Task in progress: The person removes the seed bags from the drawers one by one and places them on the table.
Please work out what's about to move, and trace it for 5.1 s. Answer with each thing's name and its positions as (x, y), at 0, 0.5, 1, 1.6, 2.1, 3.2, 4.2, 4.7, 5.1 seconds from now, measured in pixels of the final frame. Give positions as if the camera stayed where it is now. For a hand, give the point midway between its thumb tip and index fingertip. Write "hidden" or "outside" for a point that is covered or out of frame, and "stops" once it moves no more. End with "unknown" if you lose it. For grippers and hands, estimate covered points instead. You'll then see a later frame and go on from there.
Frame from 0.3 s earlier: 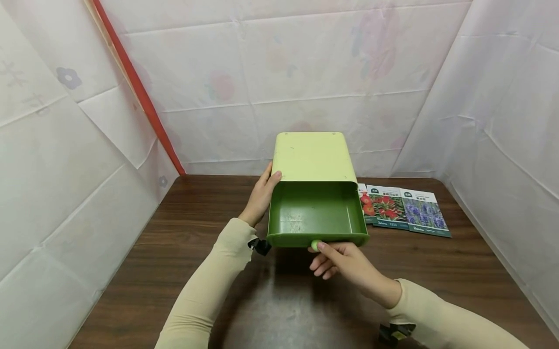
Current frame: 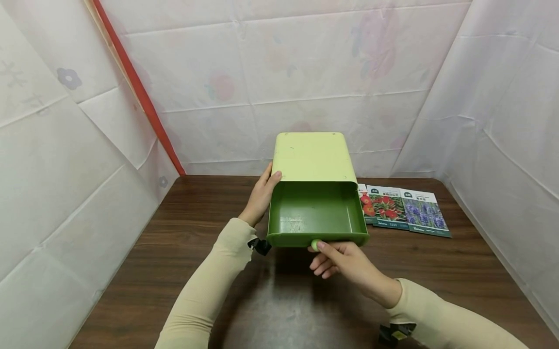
green drawer with round knob: (317, 216) (316, 210) (316, 204) (314, 196) (314, 191) stops
right hand: (305, 248) (306, 238) (305, 225) (304, 207) (303, 199) (307, 199) (308, 217) (304, 217) (302, 216)

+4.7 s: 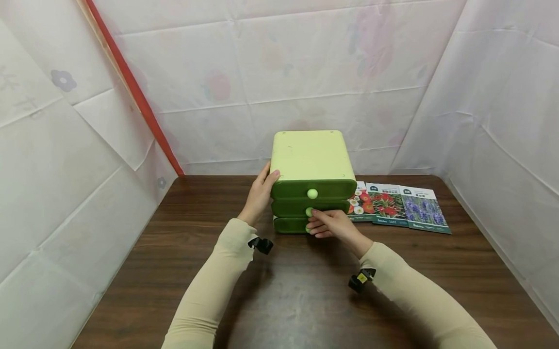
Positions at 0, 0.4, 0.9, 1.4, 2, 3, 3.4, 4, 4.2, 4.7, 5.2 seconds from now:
green drawer with round knob: (310, 207) (311, 207) (310, 208) (311, 207) (311, 210) (313, 226) (315, 232) stops
right hand: (303, 216) (301, 215) (300, 213) (299, 212) (299, 216) (303, 246) (304, 258) (303, 264) (303, 266) (303, 264) (301, 274)

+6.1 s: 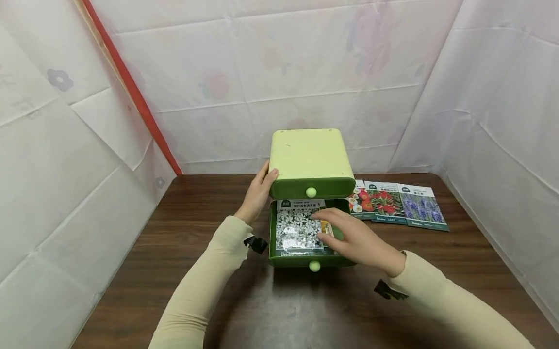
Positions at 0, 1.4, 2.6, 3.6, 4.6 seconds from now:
right hand: (307, 228) (295, 227) (305, 210) (310, 228) (322, 222)

